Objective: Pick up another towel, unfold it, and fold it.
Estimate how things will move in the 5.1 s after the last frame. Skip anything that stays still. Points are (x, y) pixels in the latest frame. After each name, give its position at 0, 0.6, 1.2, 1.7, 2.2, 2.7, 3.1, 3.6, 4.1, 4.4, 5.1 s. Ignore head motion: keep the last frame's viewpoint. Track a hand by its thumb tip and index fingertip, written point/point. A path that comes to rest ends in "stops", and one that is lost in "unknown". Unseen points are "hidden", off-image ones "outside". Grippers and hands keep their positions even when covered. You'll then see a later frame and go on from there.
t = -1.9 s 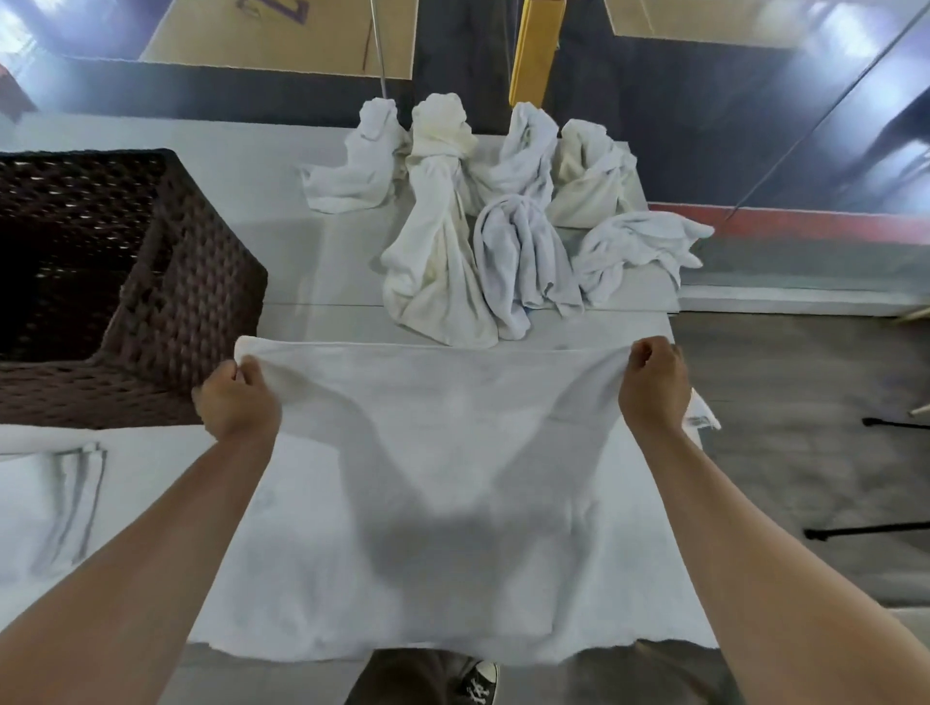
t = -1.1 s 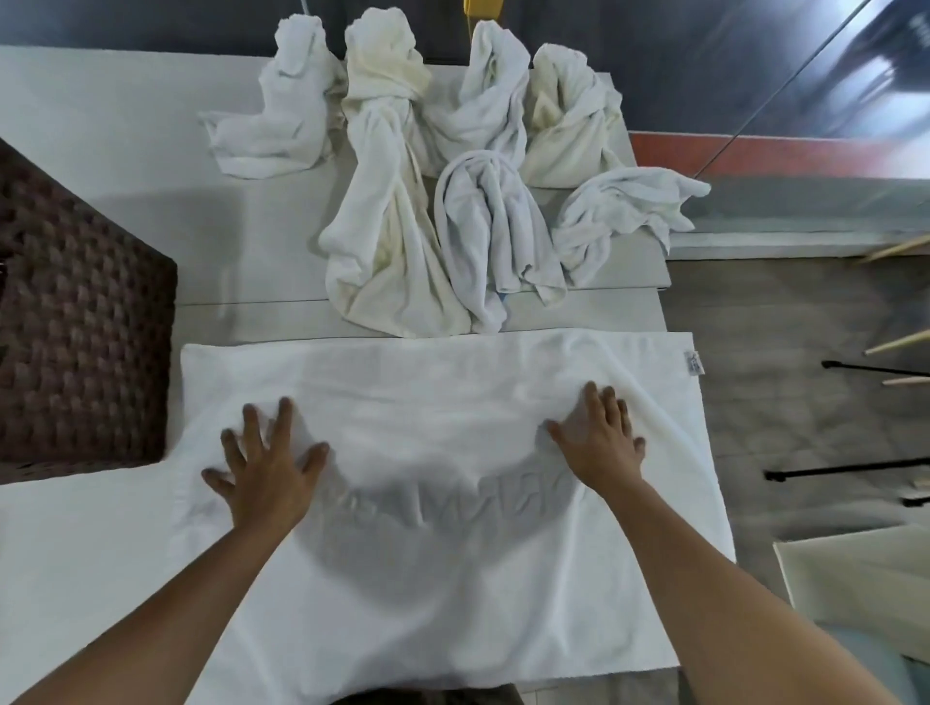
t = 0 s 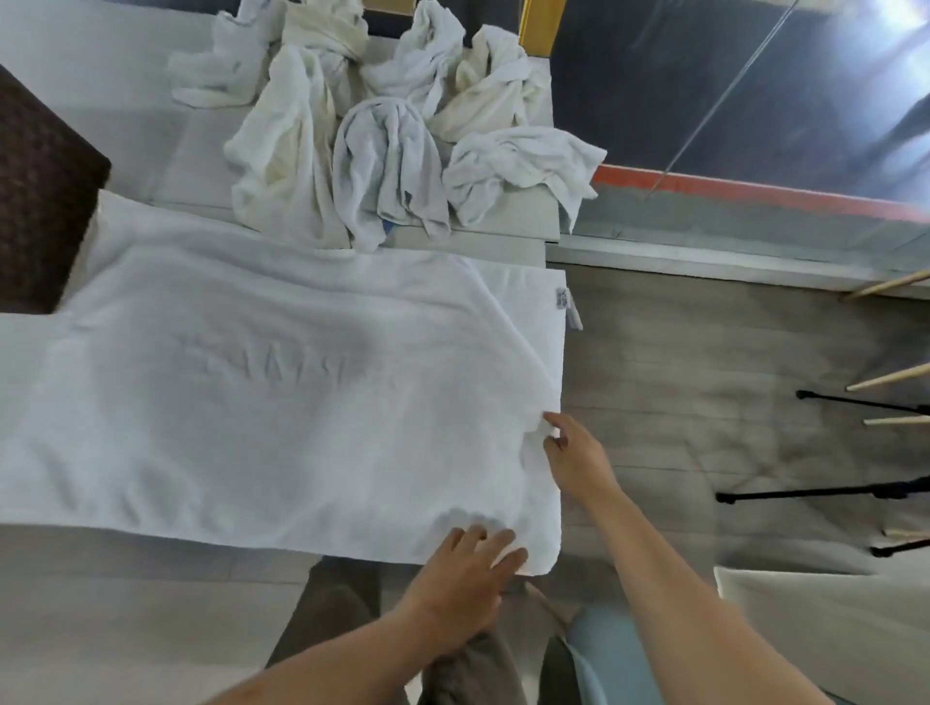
white towel with embossed lettering: (298, 385) (315, 386) (324, 381) (194, 382) (71, 398) (108, 382) (147, 384) (117, 380) (123, 386) (124, 385) (130, 385)
left hand: (493, 607)/(519, 564) (511, 536)/(513, 511) (454, 509)/(458, 510) (200, 513)/(167, 540) outside outside outside outside outside outside outside
right hand: (552, 437)/(545, 412) (548, 353)/(565, 349) (572, 288)/(571, 308) (427, 167)/(426, 165) (170, 116)/(183, 119) (141, 221)/(148, 216) (164, 239)/(176, 228) (109, 211)/(121, 206) (113, 206)/(124, 200) (142, 233)/(154, 210) (219, 499)/(261, 479)

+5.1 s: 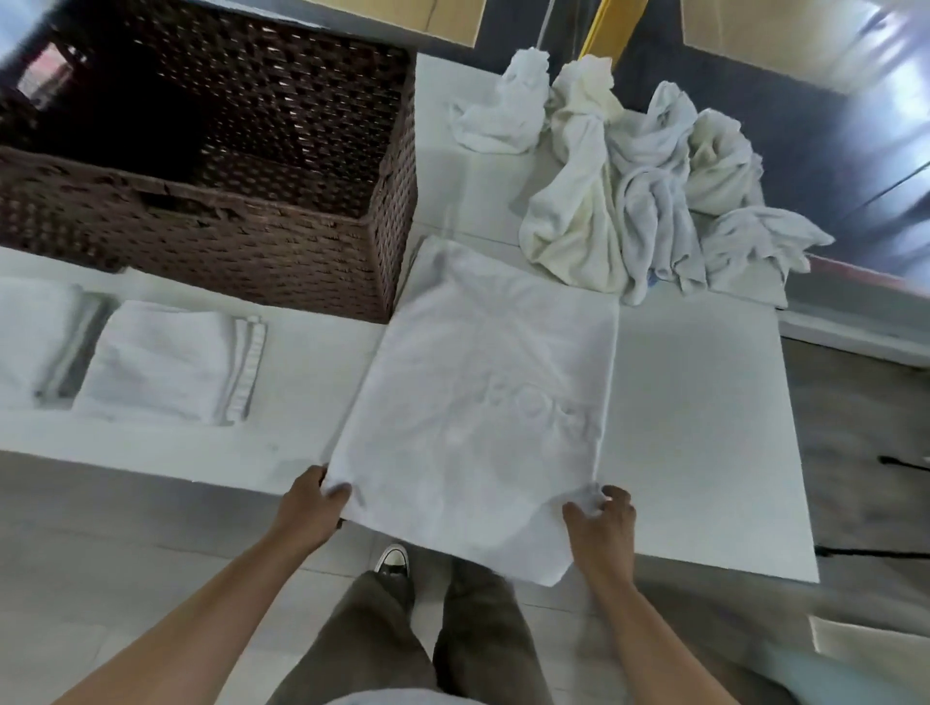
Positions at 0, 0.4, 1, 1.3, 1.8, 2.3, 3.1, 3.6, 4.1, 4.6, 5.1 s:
white towel with embossed lettering: (487, 400) (492, 415) (517, 544) (529, 504) (516, 438) (510, 412) (520, 408) (502, 407) (501, 418) (519, 491) (539, 508)
left hand: (346, 485)/(339, 483) (339, 503)/(343, 496) (346, 615)/(358, 608) (371, 546)/(377, 513) (399, 360)/(379, 386) (414, 316)/(404, 332) (465, 432)/(473, 390) (445, 385)/(467, 353) (444, 510)/(430, 469) (418, 584)/(450, 538) (475, 570)/(464, 559)
right hand: (570, 511)/(595, 496) (576, 565)/(583, 553) (664, 647)/(657, 648) (695, 568)/(688, 555) (667, 401)/(660, 411) (631, 367)/(627, 386) (597, 410)/(593, 379) (573, 490)/(590, 452) (575, 492)/(580, 509) (607, 552)/(594, 539) (623, 572)/(620, 565)

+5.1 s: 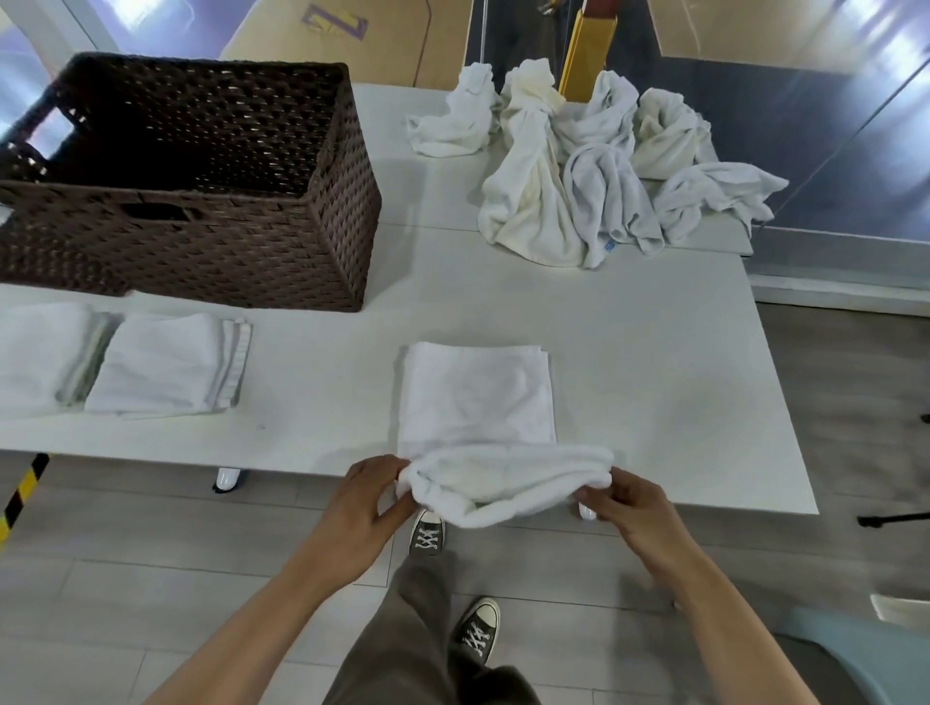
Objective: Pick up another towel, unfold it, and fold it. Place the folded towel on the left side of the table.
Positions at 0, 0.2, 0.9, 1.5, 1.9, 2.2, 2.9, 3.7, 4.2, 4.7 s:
white towel with embossed lettering: (487, 436) (489, 420) (474, 408) (475, 407) (473, 409) (437, 428) (329, 393) (309, 368) (293, 362) (293, 362)
left hand: (422, 490)/(418, 487) (418, 436)/(405, 453) (401, 365)/(400, 386) (455, 400)/(461, 369) (451, 415)/(445, 388) (408, 453)/(401, 420) (294, 431)/(277, 396) (271, 382)/(274, 362) (337, 289)/(347, 276) (455, 244)/(461, 236)
right hand: (577, 491)/(576, 487) (573, 429)/(567, 426) (534, 353)/(537, 369) (530, 361)/(544, 359) (534, 475)/(522, 429) (472, 467)/(492, 422) (345, 388)/(360, 338) (348, 335)/(357, 301) (419, 272)/(424, 237) (545, 254)/(551, 227)

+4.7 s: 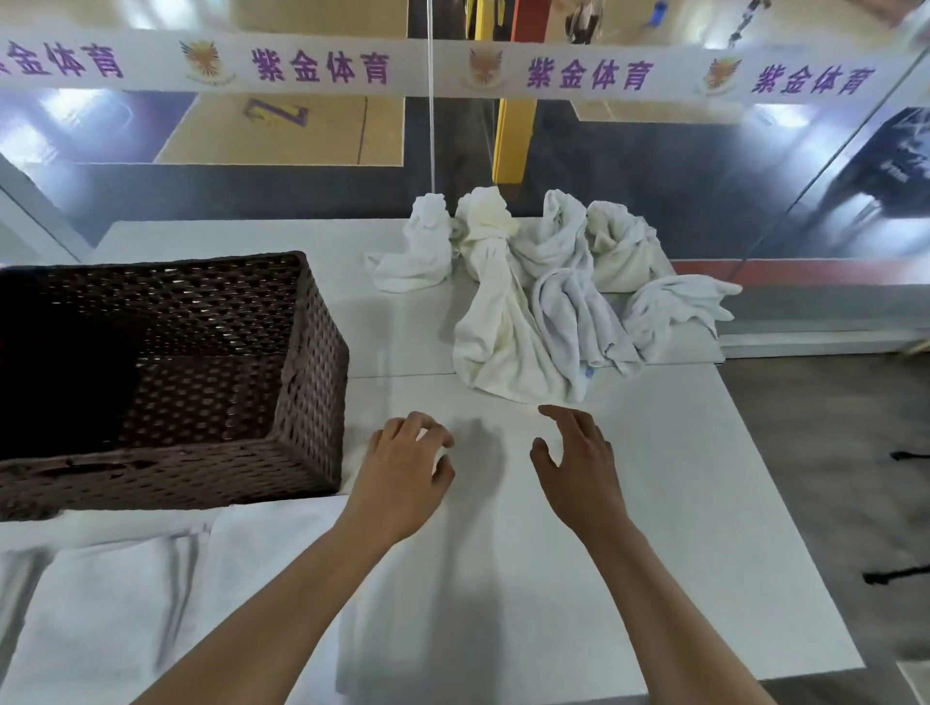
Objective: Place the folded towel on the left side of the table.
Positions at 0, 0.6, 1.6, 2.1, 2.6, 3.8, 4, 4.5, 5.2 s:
cream towel: (504, 331) (504, 331) (466, 404) (482, 444) (508, 512) (533, 597) (548, 601) (573, 643) (668, 670)
left hand: (447, 451)/(451, 436) (512, 372)/(509, 348) (504, 497)/(459, 437) (437, 496)/(425, 502) (437, 500)/(428, 476) (541, 603)/(532, 596) (604, 625)/(581, 630) outside outside
right hand: (542, 441)/(544, 408) (557, 373)/(551, 352) (535, 396)/(524, 391) (591, 400)/(580, 382) (637, 453)/(638, 461) (619, 603)/(649, 609) (715, 623)/(757, 638) (833, 701)/outside outside

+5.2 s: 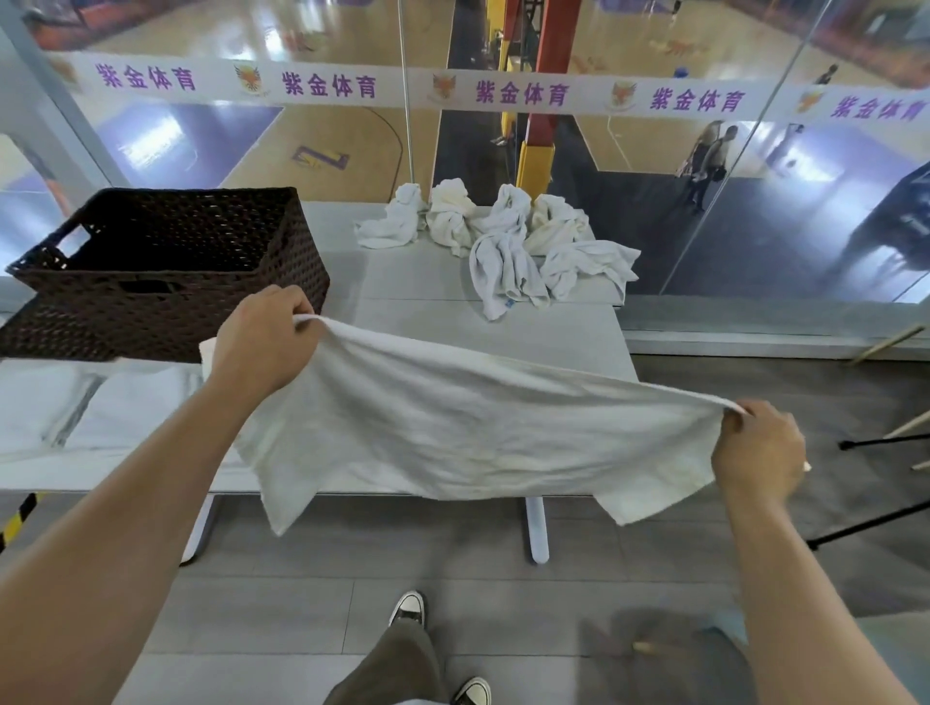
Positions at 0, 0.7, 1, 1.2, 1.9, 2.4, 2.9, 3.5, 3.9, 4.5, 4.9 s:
cream towel: (487, 424) (486, 388) (480, 377) (480, 379) (491, 377) (493, 386) (536, 387) (511, 352) (444, 342) (399, 385) (409, 392)
left hand: (311, 320)/(307, 324) (350, 309)/(349, 305) (364, 297)/(364, 288) (389, 320)/(387, 309) (627, 465)/(635, 453) (645, 474)/(648, 468) (703, 444)/(699, 439) (587, 369)/(584, 379) (468, 357)/(467, 368) (326, 428)/(324, 440) (328, 455)/(320, 457)
right hand: (738, 413)/(734, 414) (652, 334)/(649, 334) (633, 318)/(636, 312) (619, 341)/(620, 331) (652, 399)/(642, 389) (652, 388)/(649, 404) (653, 356)/(654, 361) (588, 273)/(591, 288) (481, 247)/(486, 263) (366, 325)/(373, 324) (458, 402)/(460, 398)

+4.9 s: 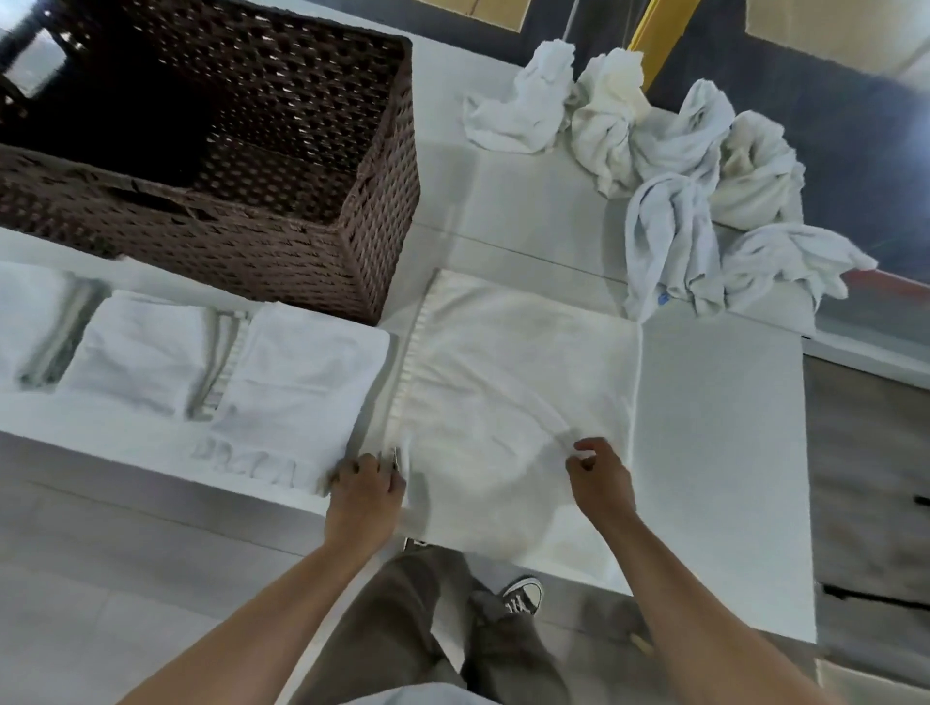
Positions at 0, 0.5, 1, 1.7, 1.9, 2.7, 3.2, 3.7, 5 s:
cream towel: (511, 422) (518, 427) (526, 489) (539, 464) (536, 435) (519, 423) (537, 434) (536, 441) (541, 410)
left hand: (394, 492)/(382, 484) (405, 483)/(391, 496) (382, 550)/(381, 516) (422, 421)/(415, 425) (428, 367)/(414, 380) (465, 465)/(473, 431) (499, 419)/(504, 380) (448, 608)/(491, 540) (495, 350)/(482, 364)
right hand: (578, 462)/(578, 451) (613, 553)/(613, 569) (641, 628)/(656, 608) (687, 482)/(684, 481) (681, 422)/(674, 428) (604, 423)/(605, 390) (584, 517)/(616, 513) (593, 532)/(614, 504) (609, 385)/(609, 390)

